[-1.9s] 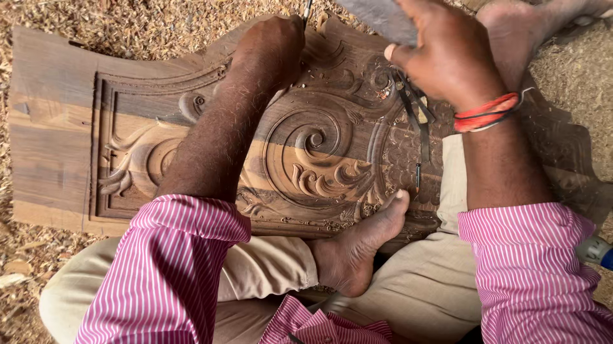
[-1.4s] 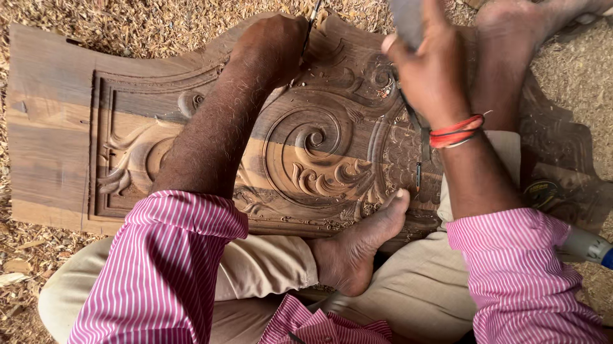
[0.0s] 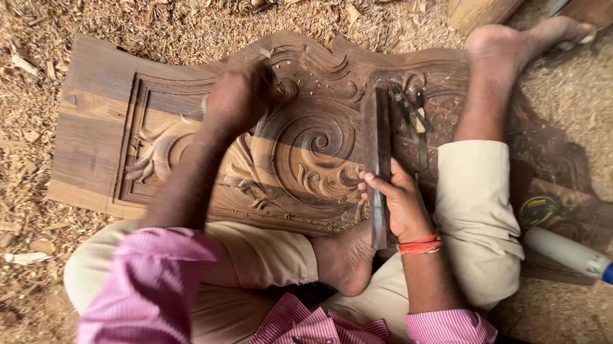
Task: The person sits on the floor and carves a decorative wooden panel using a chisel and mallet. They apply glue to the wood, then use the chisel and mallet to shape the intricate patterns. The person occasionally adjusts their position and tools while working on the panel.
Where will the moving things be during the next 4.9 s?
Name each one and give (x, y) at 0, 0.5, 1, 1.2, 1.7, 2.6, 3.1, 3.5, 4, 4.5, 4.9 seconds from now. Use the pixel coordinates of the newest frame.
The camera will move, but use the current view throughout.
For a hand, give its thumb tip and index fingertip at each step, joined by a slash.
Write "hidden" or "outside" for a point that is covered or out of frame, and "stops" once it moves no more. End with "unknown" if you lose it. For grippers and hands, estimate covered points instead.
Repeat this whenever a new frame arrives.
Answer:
dark wooden mallet bar: (379, 164) (377, 162) (373, 156) (358, 112) (234, 43) (271, 30) (301, 26) (309, 28) (318, 31) (354, 22) (328, 38)
thin metal carving chisel: (262, 63) (238, 69) (246, 74) (247, 71) (257, 75) (261, 55) (263, 58) (271, 55) (276, 58) (279, 61) (280, 62)
left hand: (266, 80)/(264, 76) (252, 70)/(245, 67) (261, 73)/(251, 70) (262, 72)/(252, 68) (260, 70)/(250, 68) (268, 65)/(259, 59) (272, 68)/(262, 60) (277, 69)/(269, 61) (278, 73)/(272, 62) (279, 73)/(277, 66) (279, 69)/(280, 56)
right hand: (369, 176)/(369, 161) (365, 172)/(364, 161) (355, 168)/(363, 150) (343, 152)/(354, 123) (289, 54)/(240, 22) (287, 43)/(280, 17) (302, 43)/(311, 27) unknown

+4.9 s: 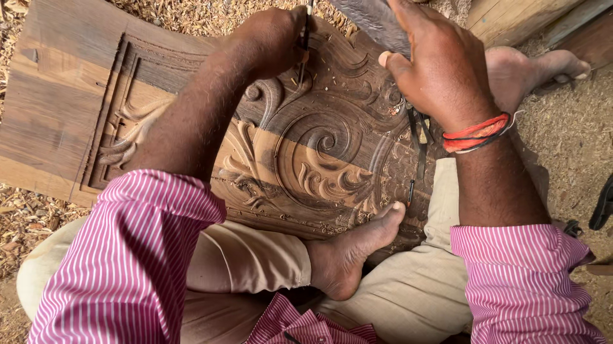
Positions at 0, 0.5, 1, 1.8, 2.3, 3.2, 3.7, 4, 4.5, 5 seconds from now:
dark wooden mallet bar: (385, 29) (398, 23) (425, 19) (394, 39) (415, 40) (391, 59) (414, 66) (403, 70) (429, 65) (394, 72)
thin metal carving chisel: (305, 40) (313, 16) (315, 12) (328, 12) (331, 23) (335, 31) (333, 43) (336, 43) (338, 44) (341, 41)
left hand: (302, 47)/(305, 33) (299, 34)/(300, 16) (299, 35)/(294, 8) (306, 31)/(304, 14) (317, 35)/(310, 27) (315, 40)/(314, 39) (309, 45)/(317, 47) (310, 48)/(317, 48) (309, 51)/(311, 52) (312, 57)/(320, 52)
right hand: (383, 58)/outside (391, 48)/(409, 17) (392, 36)/(407, 4) (394, 49)/(410, 0) (400, 55)/outside (387, 83)/(418, 28) (394, 87)/(427, 40) (390, 95)/(421, 46) (392, 90)/(434, 47) (388, 100)/(419, 55)

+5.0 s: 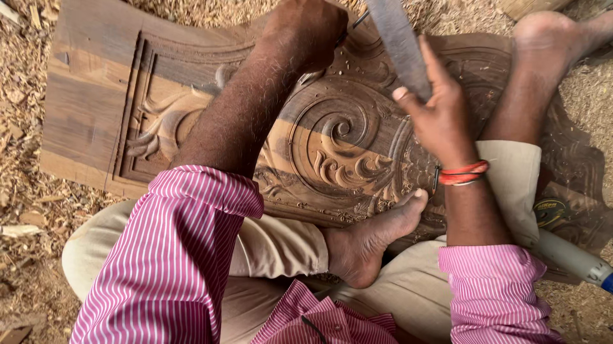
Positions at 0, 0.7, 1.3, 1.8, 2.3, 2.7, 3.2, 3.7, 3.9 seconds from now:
dark wooden mallet bar: (407, 59) (407, 63) (408, 59) (397, 57) (398, 58) (411, 104) (389, 166) stops
thin metal carving chisel: (351, 29) (341, 29) (344, 25) (342, 20) (338, 18) (314, 33) (270, 48) (265, 51) (265, 50)
left hand: (320, 48)/(329, 41) (318, 46)/(326, 39) (321, 39)/(314, 39) (324, 38)/(314, 34) (325, 38)/(314, 33) (297, 51)/(301, 49) (285, 61)/(279, 53) (272, 49)/(256, 42) (273, 49)/(256, 42)
right hand: (402, 90)/(435, 38) (395, 91)/(423, 36) (395, 89)/(418, 36) (392, 88)/(413, 36) (391, 90)/(411, 39) (397, 139)/(408, 98) (385, 180)/(379, 169) (384, 171)/(376, 161) (385, 171)/(378, 160)

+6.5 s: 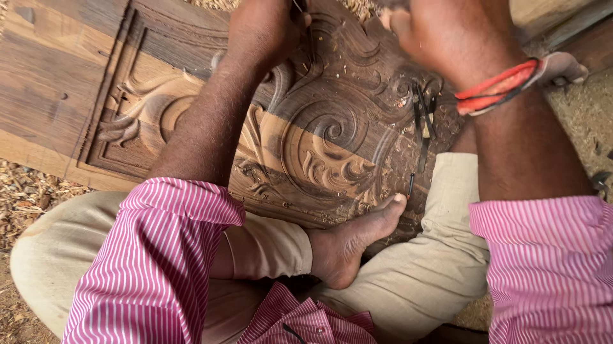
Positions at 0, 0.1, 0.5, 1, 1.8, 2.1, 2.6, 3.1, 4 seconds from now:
dark wooden mallet bar: hidden hidden hidden (404, 17) (442, 23) (438, 30) (431, 37) (436, 48) (412, 60)
thin metal carving chisel: (307, 27) (307, 27) (314, 32) (317, 37) (321, 40) (324, 43) (328, 44) (331, 49) (335, 52)
left hand: (309, 17)/(298, 8) (308, 17)/(299, 7) (313, 20)/(304, 12) (318, 21)/(310, 13) (321, 21)/(317, 22) (324, 25)/(321, 25) (337, 35)/(331, 30) (336, 41)/(337, 37) (329, 49)/(337, 46)

